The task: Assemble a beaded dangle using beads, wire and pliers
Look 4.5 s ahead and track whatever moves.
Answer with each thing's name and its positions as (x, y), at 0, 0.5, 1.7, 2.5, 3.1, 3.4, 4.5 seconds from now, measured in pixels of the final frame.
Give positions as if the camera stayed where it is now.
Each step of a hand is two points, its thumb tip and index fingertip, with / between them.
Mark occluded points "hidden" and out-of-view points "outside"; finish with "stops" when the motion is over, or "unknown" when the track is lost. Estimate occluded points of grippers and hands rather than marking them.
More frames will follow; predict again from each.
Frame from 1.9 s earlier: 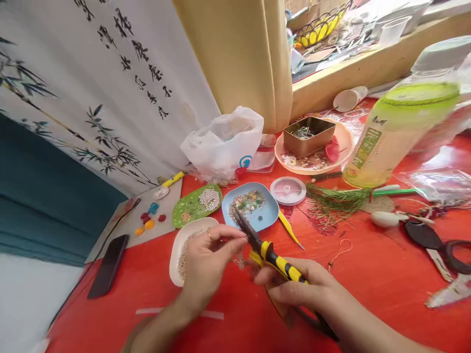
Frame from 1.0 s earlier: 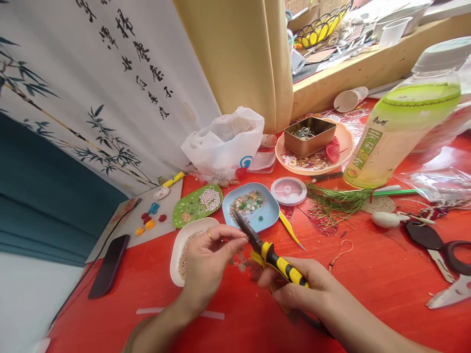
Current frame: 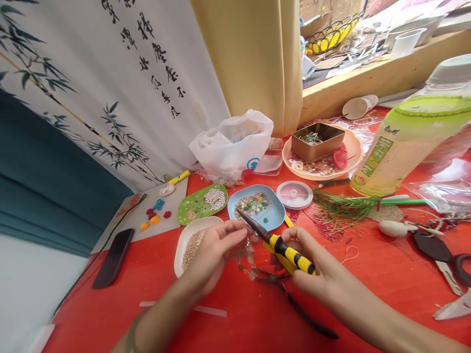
yellow and black pliers: (281, 249) (284, 242) (280, 254) (281, 255) (282, 257) stops
beaded wire dangle: (249, 258) (241, 251) (250, 256) (250, 259) (254, 258) (255, 262) (242, 260)
left hand: (248, 230)/(251, 232) (241, 224)/(250, 225) (257, 244)/(258, 245) (258, 246)/(257, 246) (260, 248)/(259, 248) (262, 251)/(261, 252) (250, 242)/(255, 239)
right hand: (293, 273)/(280, 249) (290, 259)/(273, 242) (285, 270)/(269, 249) (286, 270)/(270, 250) (282, 274)/(271, 270) (271, 272)/(267, 269) (291, 282)/(267, 263)

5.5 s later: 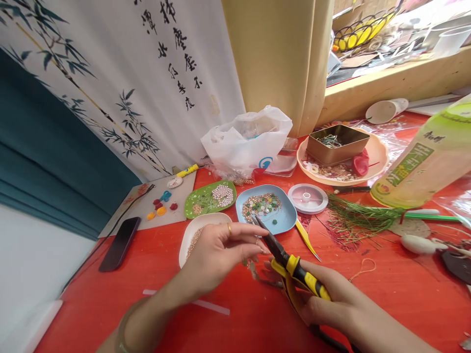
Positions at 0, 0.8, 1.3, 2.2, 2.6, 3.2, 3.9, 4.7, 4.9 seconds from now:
yellow and black pliers: (294, 272) (287, 288) (289, 287) (288, 286) (289, 285) (289, 285) (289, 285) (291, 276) (296, 268)
beaded wire dangle: (252, 263) (241, 259) (245, 270) (250, 280) (253, 280) (252, 280) (253, 278) (253, 273) (257, 275)
left hand: (262, 246)/(268, 235) (253, 237)/(244, 226) (261, 250)/(245, 238) (267, 262)/(245, 249) (266, 261)/(240, 252) (266, 262)/(238, 251) (265, 261)/(237, 251) (264, 251)/(248, 247) (260, 243)/(256, 242)
right hand: (301, 303)/(275, 262) (301, 331)/(267, 290) (295, 329)/(264, 286) (288, 323)/(257, 277) (289, 320)/(267, 294) (290, 323)/(255, 272) (293, 321)/(255, 273) (291, 305)/(278, 292) (294, 288)/(277, 272)

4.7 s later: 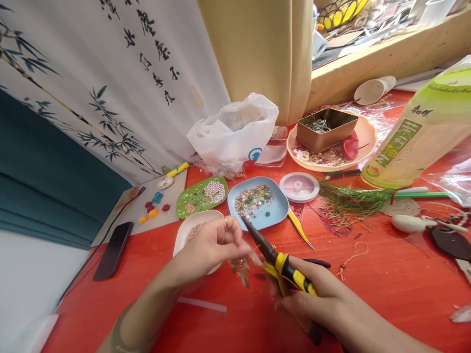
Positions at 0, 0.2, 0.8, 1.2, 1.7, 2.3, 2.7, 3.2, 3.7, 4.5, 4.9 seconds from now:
yellow and black pliers: (283, 269) (288, 260) (285, 259) (287, 263) (285, 266) (288, 260) (289, 266) (294, 254) (299, 257) (310, 253) (305, 254)
beaded wire dangle: (242, 270) (247, 271) (241, 272) (242, 273) (238, 273) (236, 277) (229, 278) (232, 283) (243, 291) (240, 292) (238, 295)
left hand: (253, 246)/(237, 244) (250, 238)/(246, 237) (260, 253)/(262, 251) (260, 253)/(263, 255) (257, 254)/(257, 255) (262, 253)/(263, 257) (260, 250)/(264, 254) (261, 251)/(261, 256) (271, 266)/(268, 267) (270, 263)/(271, 265) (272, 269)/(271, 273)
right hand: (283, 299)/(270, 286) (286, 281)/(269, 265) (287, 272)/(279, 275) (270, 267)/(263, 261) (268, 275)/(268, 269) (291, 277)/(280, 280) (292, 290)/(268, 264) (273, 262)/(272, 263) (273, 265)/(281, 270) (282, 260)/(286, 268) (282, 259)/(284, 270)

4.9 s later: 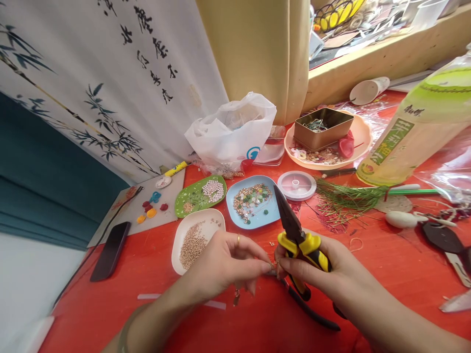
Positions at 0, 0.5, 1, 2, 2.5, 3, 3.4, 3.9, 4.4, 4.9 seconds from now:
yellow and black pliers: (303, 249) (298, 250) (286, 258) (308, 249) (316, 258) stops
beaded wire dangle: (238, 291) (234, 280) (228, 267) (235, 275) (252, 287) (253, 290) (252, 287) (253, 289) stops
left hand: (271, 265)/(270, 269) (261, 244)/(260, 250) (247, 229)/(250, 235) (254, 234)/(258, 243) (272, 248)/(275, 263) (273, 250)/(276, 267) (272, 249)/(275, 267) (274, 250)/(276, 268) (272, 252)/(278, 269) (272, 255)/(279, 267)
right hand: (280, 255)/(282, 265) (277, 257)/(274, 261) (279, 271)/(263, 256) (305, 237)/(302, 242) (290, 256)/(280, 264) (291, 254)/(278, 262) (291, 254)/(278, 261) (288, 252)/(279, 261) (284, 251)/(277, 261) (280, 254)/(275, 266)

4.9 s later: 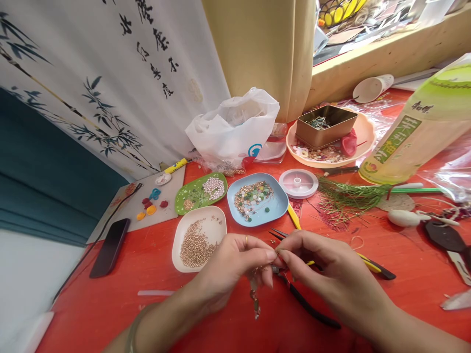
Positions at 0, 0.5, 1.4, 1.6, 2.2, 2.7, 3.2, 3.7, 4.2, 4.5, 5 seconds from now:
beaded wire dangle: (255, 290) (239, 267) (227, 244) (228, 241) (254, 260) (254, 260) (255, 263) (255, 256) (255, 252) (251, 254) (249, 254)
small bead: hidden hidden hidden hidden hidden hidden (261, 226) (255, 229) stops
left hand: (275, 253)/(282, 265) (255, 231)/(260, 238) (239, 209)/(243, 215) (242, 208)/(244, 214) (262, 237)/(262, 245) (263, 235)/(264, 245) (261, 236)/(264, 244) (258, 233)/(262, 244) (257, 233)/(260, 241) (254, 234)/(256, 241) (254, 229)/(256, 240)
right hand: (283, 251)/(278, 264) (319, 211)/(330, 223) (303, 231)/(308, 242) unknown

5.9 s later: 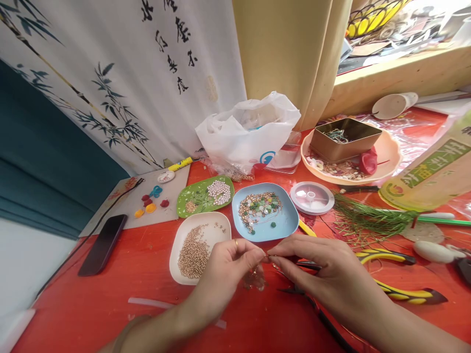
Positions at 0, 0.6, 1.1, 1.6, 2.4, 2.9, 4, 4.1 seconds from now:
beaded wire dangle: (255, 278) (255, 277) (255, 278) (256, 280) (256, 281) (265, 277) (258, 291) (259, 295)
left hand: (263, 247)/(263, 263) (265, 249)/(263, 266) (266, 251)/(264, 268) (265, 249)/(265, 267) (265, 249)/(263, 265) (272, 262)/(264, 259) stops
right hand: (277, 255)/(267, 262) (281, 259)/(268, 266) (281, 256)/(269, 263) (280, 256)/(266, 263) (270, 255)/(268, 266) (272, 258)/(269, 265) (270, 265)/(270, 282) (269, 265)/(272, 283)

